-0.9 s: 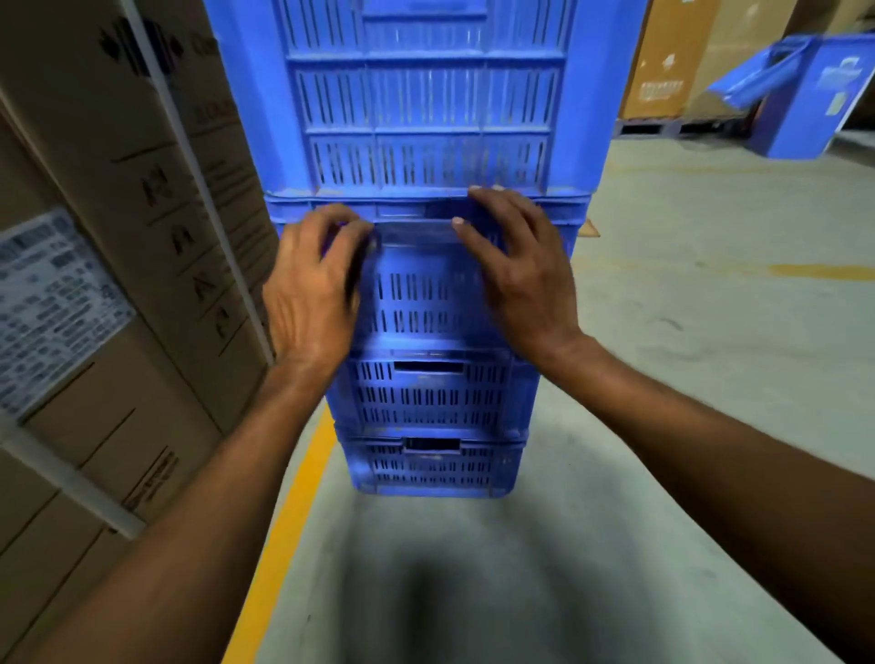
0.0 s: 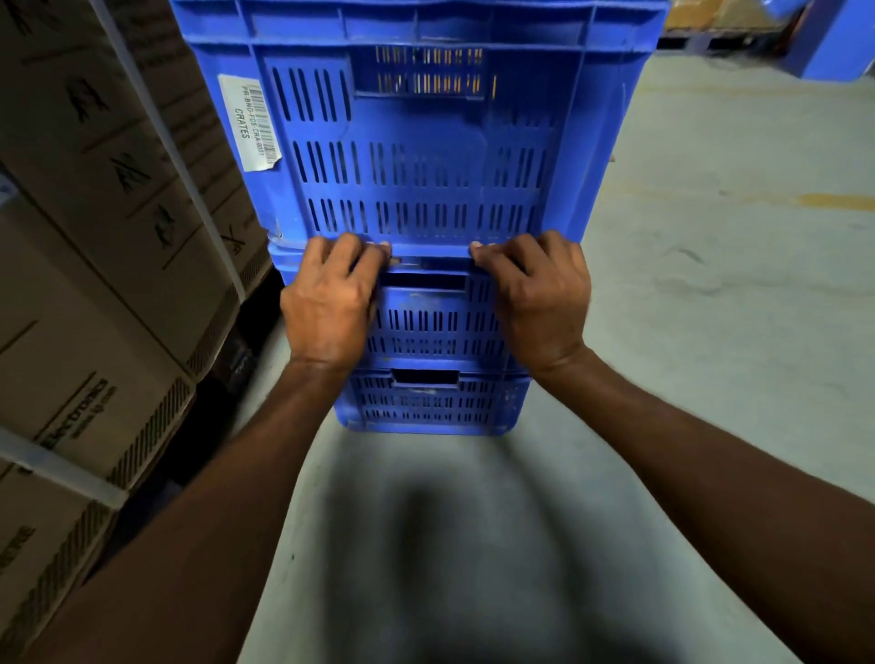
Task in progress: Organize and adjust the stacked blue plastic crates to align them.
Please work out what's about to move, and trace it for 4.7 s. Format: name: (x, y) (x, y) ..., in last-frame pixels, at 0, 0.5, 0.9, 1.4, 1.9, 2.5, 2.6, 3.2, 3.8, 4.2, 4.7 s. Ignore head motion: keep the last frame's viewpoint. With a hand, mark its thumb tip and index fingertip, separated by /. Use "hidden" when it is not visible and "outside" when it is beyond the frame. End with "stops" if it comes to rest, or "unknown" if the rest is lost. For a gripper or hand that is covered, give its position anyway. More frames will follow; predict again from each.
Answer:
stack of blue plastic crates: (427, 212) (423, 253) (423, 271) (425, 267) (423, 171) (423, 156) (422, 163) (425, 27) (427, 14) (428, 11) outside
left hand: (374, 254)/(366, 247) (392, 361)/(384, 347) (355, 381)/(365, 361) (360, 380)/(366, 369) (398, 314)/(393, 300) (386, 274)/(397, 244) (392, 264)/(403, 244) (426, 67)/(410, 32) outside outside outside
right hand: (499, 236)/(495, 240) (486, 370)/(472, 348) (492, 381)/(484, 354) (484, 380)/(483, 366) (495, 315)/(482, 295) (539, 250)/(530, 253) (535, 245)/(531, 251) (556, 98)/(554, 66) outside outside outside

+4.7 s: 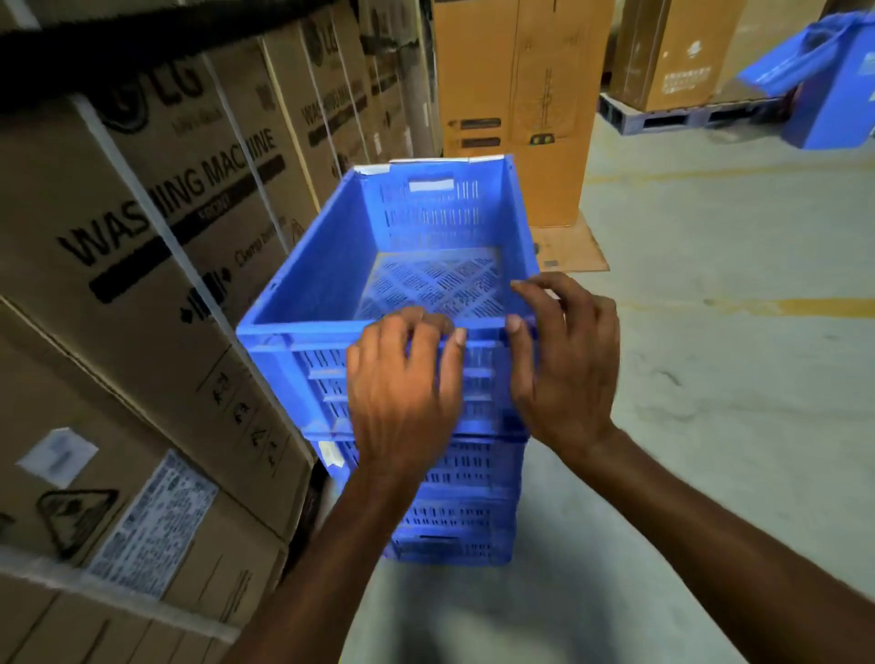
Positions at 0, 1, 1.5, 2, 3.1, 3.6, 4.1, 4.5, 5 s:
stack of blue plastic crates: (417, 349) (432, 219) (462, 241) (524, 289) (475, 235) (418, 251) (418, 226) (428, 218) (462, 216)
left hand: (451, 331)/(439, 330) (488, 307)/(484, 335) (540, 266)/(512, 284) (529, 295)/(498, 304) (506, 242)/(450, 257) (435, 350)/(379, 317) (429, 328)/(408, 315) (480, 258)/(496, 300) (495, 250)/(507, 293)
right hand: (518, 316)/(518, 293) (530, 258)/(523, 267) (519, 224)/(504, 210) (515, 219)/(514, 200) (500, 234)/(475, 251) (478, 352)/(402, 357) (461, 300)/(446, 313) (489, 221)/(502, 229) (500, 206)/(508, 222)

